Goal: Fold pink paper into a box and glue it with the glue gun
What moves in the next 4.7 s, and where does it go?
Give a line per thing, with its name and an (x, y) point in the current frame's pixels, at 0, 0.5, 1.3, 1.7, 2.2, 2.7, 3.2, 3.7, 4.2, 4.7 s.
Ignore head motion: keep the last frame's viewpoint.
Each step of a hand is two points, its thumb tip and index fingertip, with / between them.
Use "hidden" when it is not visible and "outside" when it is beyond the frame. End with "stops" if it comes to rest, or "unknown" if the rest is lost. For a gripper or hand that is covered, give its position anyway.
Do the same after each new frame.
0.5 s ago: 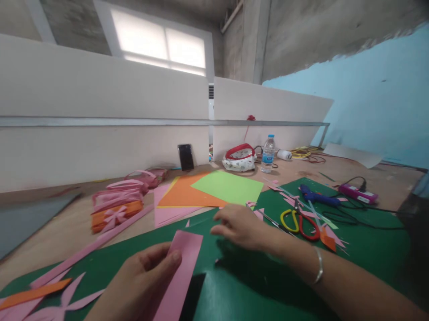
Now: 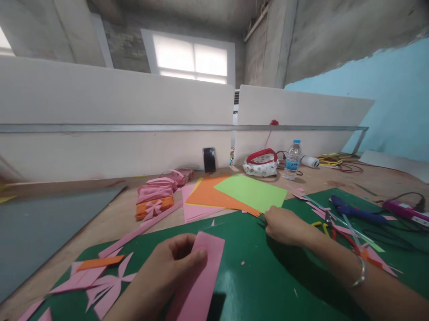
pink paper sheet: (200, 281) (220, 291) (212, 294) (212, 292) (214, 292) (213, 295) (213, 295) (215, 299) (218, 301) (220, 304)
small metal thread snips: (263, 219) (243, 244) (243, 245) (237, 255) (235, 259) (235, 262) (236, 263) (236, 265) (235, 265) (235, 268)
left hand: (215, 247)/(210, 253) (230, 258)/(226, 275) (225, 259)/(212, 280) (223, 260)/(215, 280) (224, 264)/(220, 281) (223, 265)/(218, 282) (224, 266)/(220, 281) (225, 269)/(225, 283) (226, 272)/(226, 285) (229, 276)/(227, 291)
right hand: (273, 225)/(269, 228) (232, 279)/(230, 257) (237, 257)/(226, 244) (237, 271)/(232, 285) (237, 274)/(232, 286) (239, 279)/(237, 290) (240, 280)/(237, 291) (241, 287)/(238, 296) (239, 288)/(236, 297) (238, 292)/(238, 300)

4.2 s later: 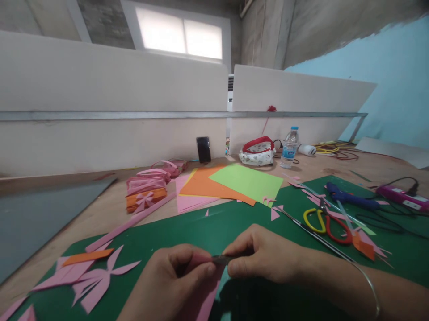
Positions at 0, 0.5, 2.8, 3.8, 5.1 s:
pink paper sheet: (206, 294) (209, 296) hidden (216, 313) (207, 290)
small metal thread snips: (223, 260) (223, 263) (217, 271) (209, 274) (266, 207)
right hand: (230, 279)/(226, 288) (229, 283)/(228, 291) (224, 291)/(228, 303) (218, 289)/(208, 308) (225, 246)/(239, 258)

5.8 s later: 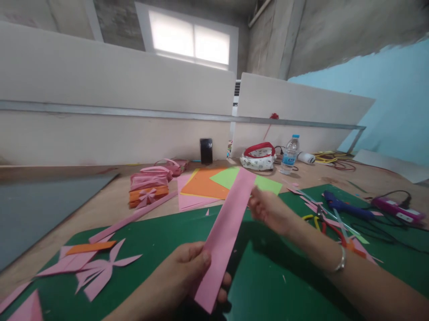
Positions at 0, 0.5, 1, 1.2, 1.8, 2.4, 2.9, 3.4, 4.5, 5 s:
pink paper sheet: (227, 232) (231, 223) (219, 213) (228, 227) (220, 227) (215, 246) (211, 261) (211, 269) (204, 245) (208, 234)
left hand: (222, 250)/(225, 258) (237, 290)/(232, 275) (221, 269)/(216, 257) (232, 288)/(234, 266) (244, 289)/(233, 232) (214, 257)/(217, 225) (218, 257)/(225, 229) (218, 274)/(214, 231) unknown
right hand: (247, 193)/(249, 204) (232, 224)/(238, 228) (254, 196)/(252, 187) (229, 245)/(218, 218) (224, 259)/(205, 245) (233, 251)/(216, 233) (226, 249)/(219, 204) (222, 267)/(212, 271) (245, 214)/(238, 223) (245, 217)/(241, 217)

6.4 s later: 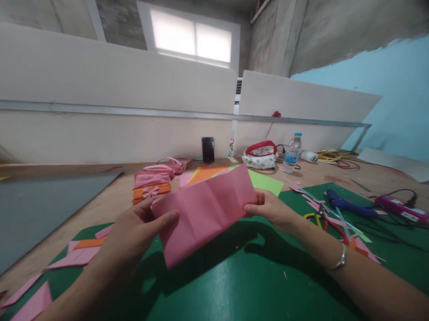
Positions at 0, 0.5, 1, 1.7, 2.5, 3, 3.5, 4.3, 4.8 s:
pink paper sheet: (206, 212) (215, 225) (216, 229) (215, 237) (215, 260) (216, 256) (220, 261) (219, 268) (218, 266)
left hand: (185, 209)/(182, 201) (188, 210)/(188, 204) (185, 210)/(186, 213) (183, 210)/(172, 228) (180, 237)/(177, 247) (190, 237)/(207, 220) (232, 232)/(230, 236) (237, 253)/(250, 240) (238, 258)/(248, 233)
right hand: (242, 211)/(238, 199) (245, 197)/(243, 195) (248, 195)/(251, 200) (249, 197)/(251, 204) (242, 218)/(242, 223) (242, 215)/(242, 218) (239, 215)/(240, 219) (232, 307)/(229, 287) (293, 250)/(279, 252)

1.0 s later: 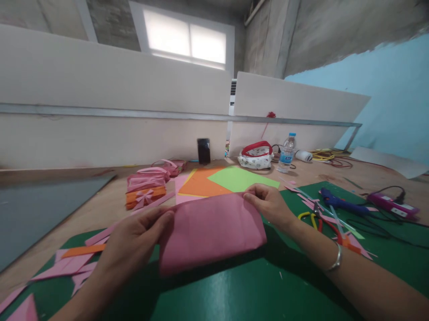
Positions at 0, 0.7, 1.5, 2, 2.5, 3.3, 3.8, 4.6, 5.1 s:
pink paper sheet: (211, 232) (209, 240) (211, 263) (212, 259) (216, 264) (215, 272) (213, 270) (215, 267) (225, 255)
left hand: (178, 213)/(180, 216) (177, 213)/(165, 233) (175, 241)/(171, 251) (184, 241)/(202, 222) (227, 234)/(226, 238) (232, 255)/(246, 241) (234, 261)/(243, 234) (221, 244)/(219, 224) (197, 229)/(192, 236)
right hand: (243, 196)/(246, 201) (244, 198)/(246, 205) (238, 219)/(238, 224) (238, 216)/(238, 220) (235, 216)/(237, 220) (228, 311)/(225, 290) (288, 250)/(274, 252) (241, 227)/(236, 221) (268, 219)/(266, 222)

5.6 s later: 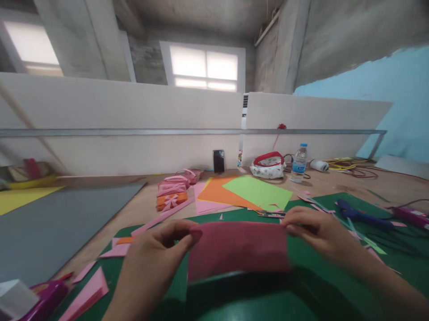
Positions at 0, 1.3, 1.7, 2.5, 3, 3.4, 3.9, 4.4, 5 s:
pink paper sheet: (238, 249) (225, 284) (222, 284) (224, 281) (223, 284) (229, 281) (231, 284) stops
right hand: (289, 226)/(282, 231) (294, 295)/(282, 291) (287, 283)/(280, 298) (286, 284)/(284, 309) (282, 285)/(283, 298) (285, 291)/(281, 300) (283, 292)/(283, 308) (284, 290)/(285, 309) (287, 290)/(285, 306)

